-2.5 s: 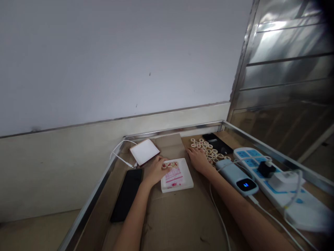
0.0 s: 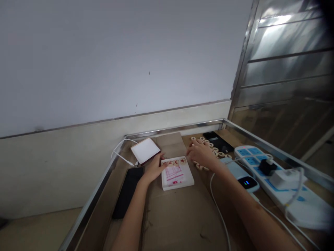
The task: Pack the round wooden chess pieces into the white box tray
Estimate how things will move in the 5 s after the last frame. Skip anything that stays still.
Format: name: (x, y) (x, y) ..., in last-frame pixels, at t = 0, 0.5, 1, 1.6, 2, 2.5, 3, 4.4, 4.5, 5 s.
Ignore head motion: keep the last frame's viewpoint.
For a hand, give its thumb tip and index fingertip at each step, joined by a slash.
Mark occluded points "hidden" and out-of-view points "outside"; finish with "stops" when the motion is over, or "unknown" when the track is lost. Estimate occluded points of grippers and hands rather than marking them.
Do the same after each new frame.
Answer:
round wooden chess piece, red character: (189, 151) (183, 152) (169, 167) (165, 168) stops
round wooden chess piece, red character: hidden hidden hidden (184, 158) (170, 166) stops
round wooden chess piece, red character: hidden hidden hidden hidden hidden hidden hidden (194, 155) (187, 156) (179, 165)
left hand: (168, 163)/(165, 155) (165, 160)/(165, 156) (165, 163)/(165, 156) (166, 165)/(167, 161) (165, 162)/(166, 160) (171, 168)/(169, 160) (170, 167)/(168, 162) (173, 164)/(167, 160) stops
right hand: (192, 156)/(189, 156) (185, 159)/(182, 155) (173, 168)/(172, 166) (185, 163)/(182, 160) (174, 170)/(168, 164) (198, 165)/(195, 160) (206, 159)/(205, 158) (196, 154)/(196, 153) (191, 157)/(191, 155) (184, 170)/(183, 162)

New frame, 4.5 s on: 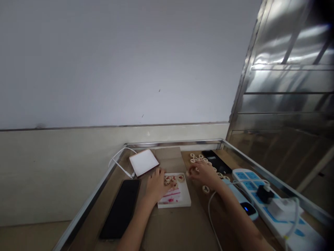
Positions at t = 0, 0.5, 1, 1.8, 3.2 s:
round wooden chess piece, red character: (189, 173) (181, 182) (183, 182) (183, 182) hidden
left hand: (173, 181)/(166, 175) (173, 182)/(166, 175) (164, 175)/(165, 171) (163, 176)/(164, 171) (169, 183)/(166, 171)
right hand: (190, 175)/(190, 173) (183, 188)/(182, 179) (193, 171)/(192, 168) (189, 171)/(190, 169) (188, 171)/(187, 171)

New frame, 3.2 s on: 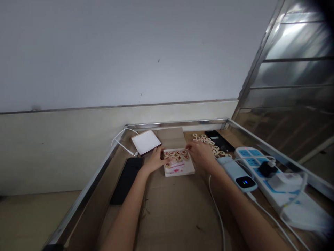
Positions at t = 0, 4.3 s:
right hand: (189, 150)/(188, 150) (207, 147)/(208, 146)

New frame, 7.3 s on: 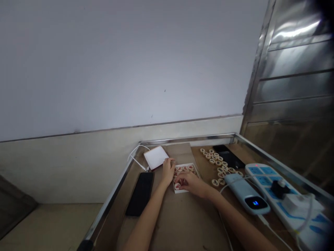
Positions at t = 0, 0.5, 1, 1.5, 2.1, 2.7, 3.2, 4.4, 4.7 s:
round wooden chess piece, red character: hidden hidden (203, 162) (181, 182) stops
round wooden chess piece, red character: hidden hidden hidden hidden hidden (200, 166) (186, 179) (186, 183) (186, 183)
right hand: (180, 188)/(176, 186) (182, 175)/(180, 176) (206, 163)/(204, 163) (183, 186)/(179, 182) (192, 170)/(189, 170) (203, 168)/(204, 167) (192, 184)/(188, 180) (190, 176)/(192, 178) (206, 162)/(207, 153)

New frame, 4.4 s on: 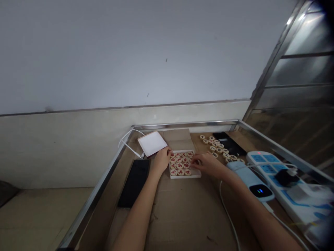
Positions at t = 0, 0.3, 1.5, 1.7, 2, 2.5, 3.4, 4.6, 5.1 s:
white box tray: (184, 165) (184, 165) (184, 165) (184, 165) (184, 165) (184, 165) (184, 165) (193, 173) (194, 173)
round wooden chess piece, red character: hidden hidden (207, 154) (193, 161) (193, 169) (195, 169) (206, 184) stops
left hand: (171, 151)/(172, 153) (171, 151)/(172, 153) (170, 152)/(172, 153) (171, 150)/(172, 153) (172, 151)/(172, 154) (171, 150)/(172, 154) (174, 152)/(176, 153) (181, 159)/(181, 159) (181, 158)/(181, 159)
right hand: (190, 163)/(191, 165) (206, 149)/(207, 140) (208, 154)/(208, 155) (194, 162)/(192, 161) (194, 172)/(191, 168) (195, 171)/(193, 169) (218, 159)/(212, 157) (218, 154)/(212, 151) (213, 153)/(211, 152)

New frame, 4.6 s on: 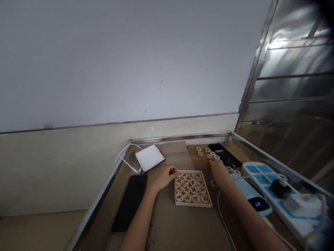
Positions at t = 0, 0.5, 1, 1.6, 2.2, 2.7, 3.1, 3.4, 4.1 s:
round wooden chess piece, black character: hidden (208, 164) (183, 173) (179, 174) stops
round wooden chess piece, black character: hidden hidden hidden (212, 165) (192, 172) stops
round wooden chess piece, black character: hidden hidden hidden hidden hidden hidden (212, 162) (204, 168) (199, 174)
right hand: (216, 166)/(210, 164) (211, 166)/(209, 165) (186, 178)/(185, 172) (217, 169)/(213, 170) (193, 176)/(189, 171) (199, 167)/(196, 165) (217, 168)/(212, 166) (207, 168)/(208, 167) (199, 175)/(200, 170)

